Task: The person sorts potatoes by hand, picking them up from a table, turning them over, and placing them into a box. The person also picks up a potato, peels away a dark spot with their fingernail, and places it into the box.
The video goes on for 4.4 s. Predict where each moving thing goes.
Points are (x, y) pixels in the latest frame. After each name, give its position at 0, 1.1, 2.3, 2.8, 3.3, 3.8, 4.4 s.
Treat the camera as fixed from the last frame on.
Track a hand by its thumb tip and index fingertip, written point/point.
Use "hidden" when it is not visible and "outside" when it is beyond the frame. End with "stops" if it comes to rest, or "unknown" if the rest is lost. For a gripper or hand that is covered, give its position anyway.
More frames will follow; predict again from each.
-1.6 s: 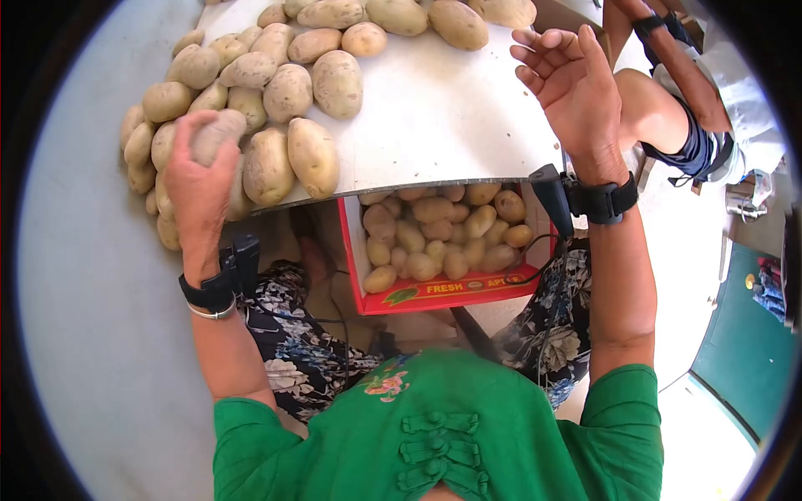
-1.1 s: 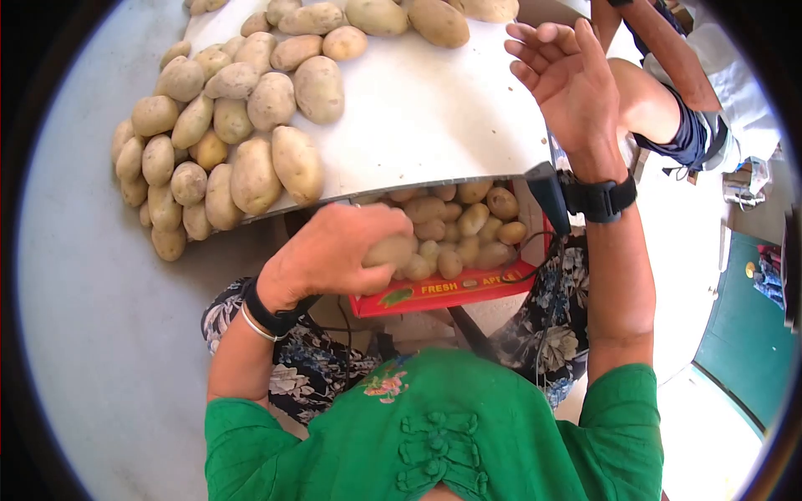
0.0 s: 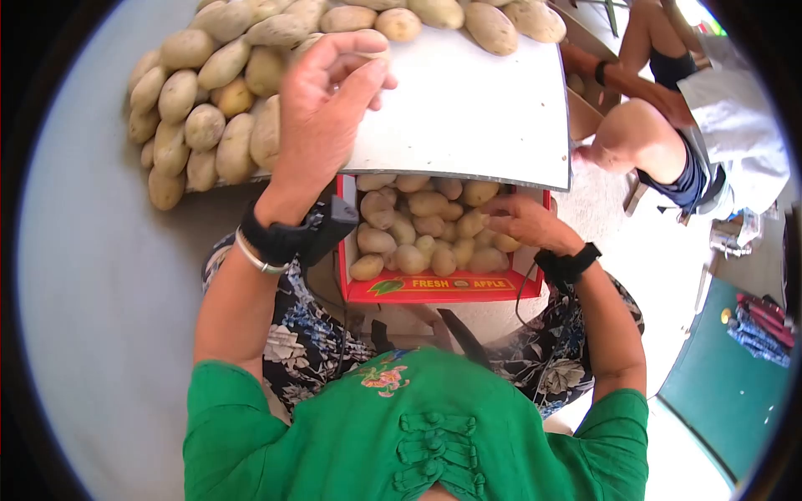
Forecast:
large potato with a dark spot: hidden (480, 155) (458, 66) (447, 70) stops
left hand: (380, 61)/(388, 46) (471, 173)/(487, 102) (509, 76)/(474, 20) (500, 79)/(464, 20) (499, 90)/(464, 22) (502, 97)/(468, 23) (509, 87)/(465, 17)
right hand: (483, 229)/(481, 227) (451, 204)/(469, 126) (496, 109)/(519, 43) (486, 116)/(491, 45) (488, 114)/(496, 51) (487, 118)/(504, 62) (488, 114)/(515, 49)

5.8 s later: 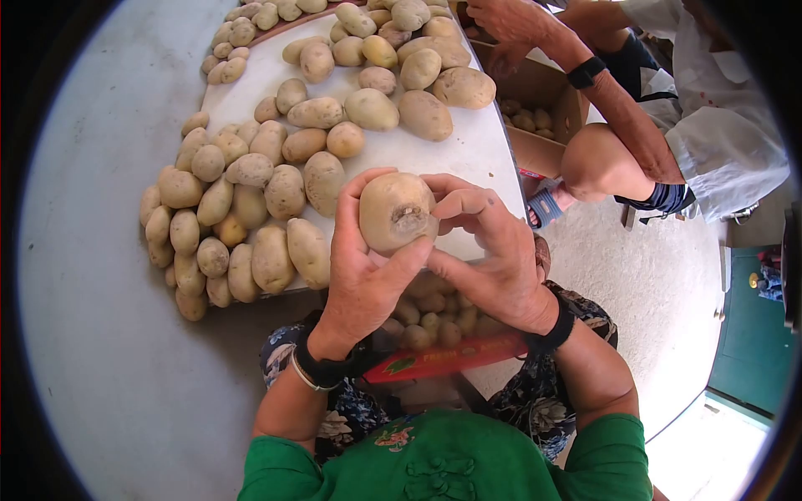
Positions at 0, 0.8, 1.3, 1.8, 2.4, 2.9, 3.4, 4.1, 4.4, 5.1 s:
large potato with a dark spot: (397, 213) (393, 209) (395, 213) (403, 221) (398, 219) (394, 215) (399, 212) (402, 218) (426, 222) (415, 235)
left hand: (427, 242)/(389, 171) (423, 233)/(384, 169) (427, 233)/(390, 174) (428, 242)/(402, 180) (433, 241)/(395, 184) (415, 233)/(386, 174) (422, 234)/(387, 169) (426, 230)/(389, 185) (446, 239)/(420, 196) (435, 257)/(409, 204)
right hand: (424, 251)/(435, 211) (424, 248)/(421, 200) (424, 251)/(424, 210) (432, 252)/(441, 224) (430, 253)/(447, 219) (452, 209)/(431, 247) (438, 220)/(429, 243) (771, 214)/(782, 251) (476, 192)/(457, 174) (443, 225)/(421, 189)

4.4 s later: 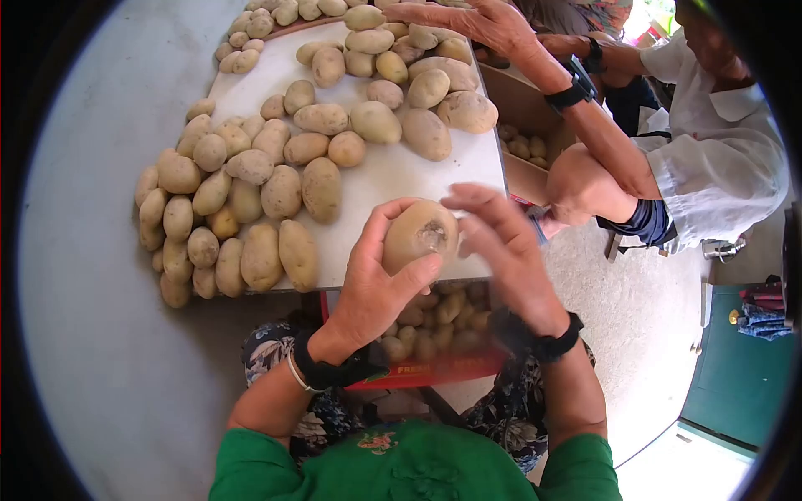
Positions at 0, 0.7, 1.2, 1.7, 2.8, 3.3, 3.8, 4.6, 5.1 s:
large potato with a dark spot: (420, 238) (409, 249) (410, 259) (411, 253) (405, 257) (413, 242) (414, 236) (415, 234) (415, 241)
left hand: (438, 256)/(416, 213) (426, 272)/(405, 219) (426, 277)/(411, 227) (426, 275)/(414, 223) (403, 268)/(412, 214) (434, 271)/(409, 194) (435, 269)/(408, 191) (433, 269)/(411, 192) (432, 269)/(410, 200)
right hand: (470, 215)/(454, 195) (437, 242)/(419, 206) (438, 247)/(417, 213) (441, 245)/(418, 203) (433, 254)/(414, 200) (439, 234)/(427, 194) (435, 238)/(426, 193) (440, 225)/(432, 189) (436, 232)/(435, 204)

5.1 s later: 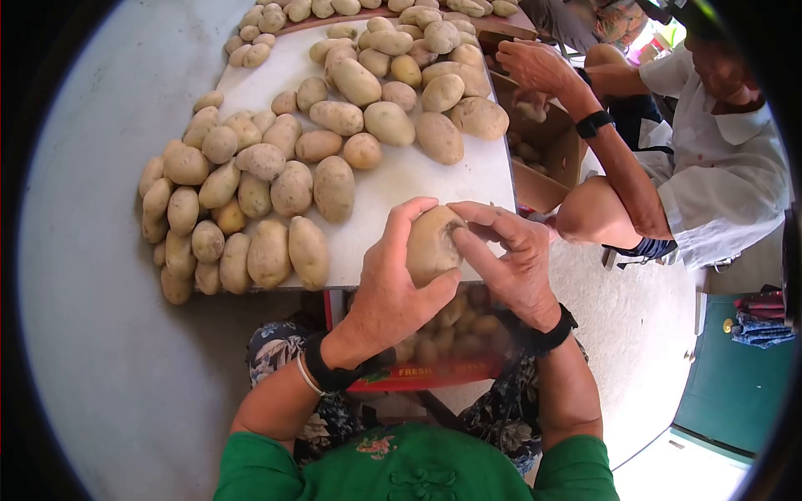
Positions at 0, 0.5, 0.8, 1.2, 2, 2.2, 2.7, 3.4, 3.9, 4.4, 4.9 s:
large potato with a dark spot: (434, 244) (430, 248) (432, 253) (430, 257) (431, 249) (431, 250) (428, 244) (330, 188) (339, 208) (345, 219) (384, 217)
left hand: (449, 272)/(431, 204) (440, 272)/(428, 212) (443, 273)/(431, 215) (444, 279)/(430, 224) (445, 280)/(435, 212) (450, 286)/(437, 207) (447, 278)/(429, 202) (305, 177)/(334, 171) (307, 202)/(333, 166) (331, 236)/(342, 170) (394, 259)/(367, 171)
right hand: (455, 236)/(454, 209) (454, 242)/(454, 220) (452, 247)/(454, 225) (448, 253)/(445, 231) (464, 228)/(451, 215) (470, 233)/(456, 215) (469, 248)/(450, 211) (466, 209)/(496, 168) (368, 344)/(349, 298) (368, 333)/(359, 315) (428, 247)/(428, 204)

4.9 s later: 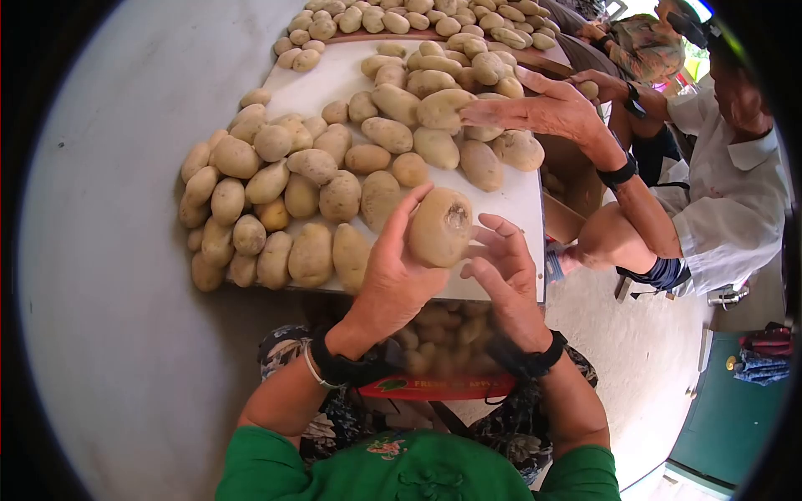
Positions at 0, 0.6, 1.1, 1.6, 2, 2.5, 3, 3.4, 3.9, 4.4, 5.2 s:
large potato with a dark spot: (440, 227) (474, 232) (483, 230) (516, 221) (575, 202) (549, 208) (521, 222) (520, 217) (536, 188) (535, 188) (594, 170)
left hand: (445, 266)/(428, 184) (483, 269)/(465, 206) (497, 263)/(479, 211) (511, 291)/(499, 219) (489, 280)/(494, 243) (481, 282)/(490, 259) (484, 291)/(492, 268) (483, 297)/(491, 275) (484, 302)/(494, 279) (488, 305)/(500, 282) (497, 307)/(506, 285)
right hand: (477, 257)/(478, 220) (485, 256)/(499, 218) (489, 258)/(510, 218) (501, 239)/(524, 204) (558, 216)/(586, 195) (539, 230)/(565, 195) (523, 247)/(540, 210) (519, 238)/(538, 207) (529, 201)/(551, 179) (528, 205)/(552, 175) (577, 169)/(598, 163)

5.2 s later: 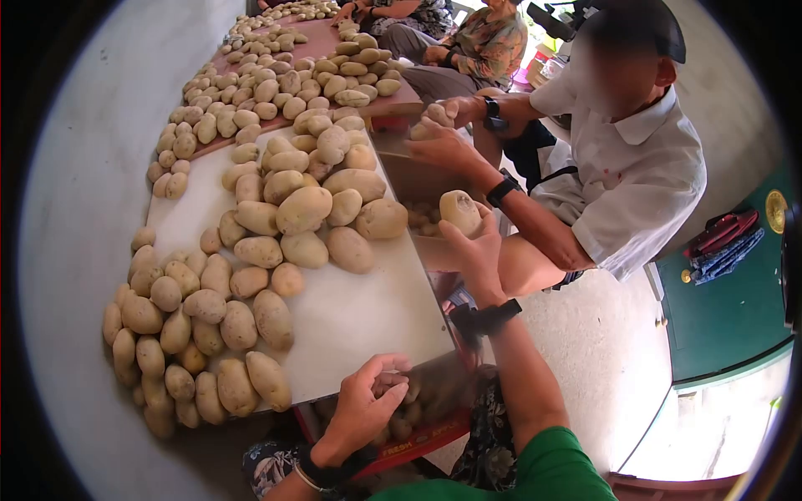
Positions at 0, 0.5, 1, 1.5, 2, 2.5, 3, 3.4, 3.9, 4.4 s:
large potato with a dark spot: (460, 213) (480, 202) (486, 197) (471, 204) (469, 206) (467, 210) (466, 213) (421, 247) (381, 292) (380, 303)
left hand: (403, 387)/(405, 363) (417, 383)/(419, 363) (425, 381)/(427, 360) (428, 382)/(430, 363) (430, 381)/(431, 362) (430, 381)/(433, 362) (432, 383)/(434, 363) (357, 320)/(355, 307) (347, 304)/(345, 290) (347, 310)/(344, 301)
right hand: (440, 222)/(464, 201) (496, 206)/(491, 192) (502, 208)/(493, 196) (490, 212)/(475, 203) (479, 222)/(475, 199) (474, 229)/(471, 198) (477, 232)/(470, 200) (442, 247)/(424, 222) (388, 289)/(378, 261) (383, 305)/(378, 273)

